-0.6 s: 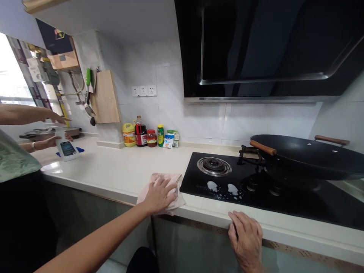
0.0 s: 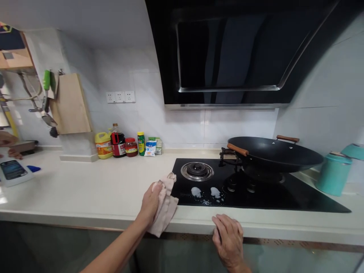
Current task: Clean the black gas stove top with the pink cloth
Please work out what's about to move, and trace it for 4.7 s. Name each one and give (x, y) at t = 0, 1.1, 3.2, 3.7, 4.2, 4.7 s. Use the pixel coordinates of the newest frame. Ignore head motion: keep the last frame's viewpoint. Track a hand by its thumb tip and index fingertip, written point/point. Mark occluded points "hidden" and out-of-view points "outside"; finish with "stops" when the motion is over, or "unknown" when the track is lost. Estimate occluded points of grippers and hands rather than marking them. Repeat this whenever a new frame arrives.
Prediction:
pink cloth: (163, 203) (180, 207) (208, 203) (217, 191) (222, 173) (218, 179)
left hand: (162, 183)/(166, 186) (186, 208)/(189, 197) (153, 190)/(154, 185) (146, 199)/(147, 195) (147, 201)/(147, 198) (148, 198)/(148, 196)
right hand: (219, 228)/(213, 219) (220, 229)/(213, 218) (188, 197)/(196, 183) (211, 180)/(211, 177) (213, 167)/(219, 165) (208, 171)/(214, 171)

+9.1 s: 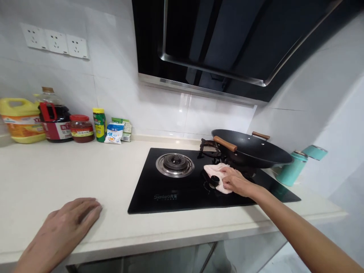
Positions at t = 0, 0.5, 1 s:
pink cloth: (219, 177) (209, 163) (205, 164)
right hand: (224, 185)/(227, 190) (203, 163)/(204, 159) (197, 169)/(198, 164)

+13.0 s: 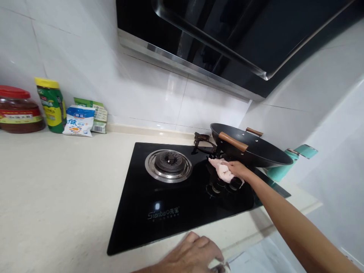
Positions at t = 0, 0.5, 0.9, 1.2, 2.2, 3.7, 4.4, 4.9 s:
pink cloth: (225, 170) (247, 183) (259, 189) (252, 192) (232, 196) (225, 221) (188, 203) (201, 173)
left hand: outside/(223, 267) outside outside outside outside (240, 251)/(230, 214) (191, 196)/(187, 192) (205, 166)/(199, 164)
right hand: (221, 163)/(224, 171) (244, 178)/(245, 177) (258, 180)/(255, 178) (247, 195)/(245, 183) (226, 184)/(219, 180) (259, 189)/(250, 189) (249, 196)/(245, 194) (250, 197)/(246, 195)

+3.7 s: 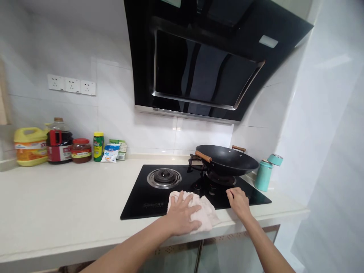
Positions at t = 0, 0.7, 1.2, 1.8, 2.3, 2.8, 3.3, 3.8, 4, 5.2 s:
pink cloth: (193, 210) (172, 200) (188, 183) (185, 187) (185, 208) (215, 209) (141, 224) (75, 244) (140, 235) (173, 227)
left hand: (200, 227)/(200, 207) (173, 195)/(172, 194) (189, 177)/(187, 177) (194, 185)/(193, 182) (195, 209)/(194, 204) (233, 216)/(229, 208) (144, 228)/(153, 211) (73, 251)/(71, 235) (144, 253)/(141, 232) (140, 210)/(139, 208)
right hand: (229, 191)/(225, 194) (225, 199)/(225, 200) (225, 200)/(225, 200) (229, 200)/(227, 200) (229, 199)/(226, 201) (234, 195)/(230, 199) (230, 199)/(230, 203) (230, 200)/(228, 204) (230, 199)/(228, 202) (161, 257)/(162, 222)

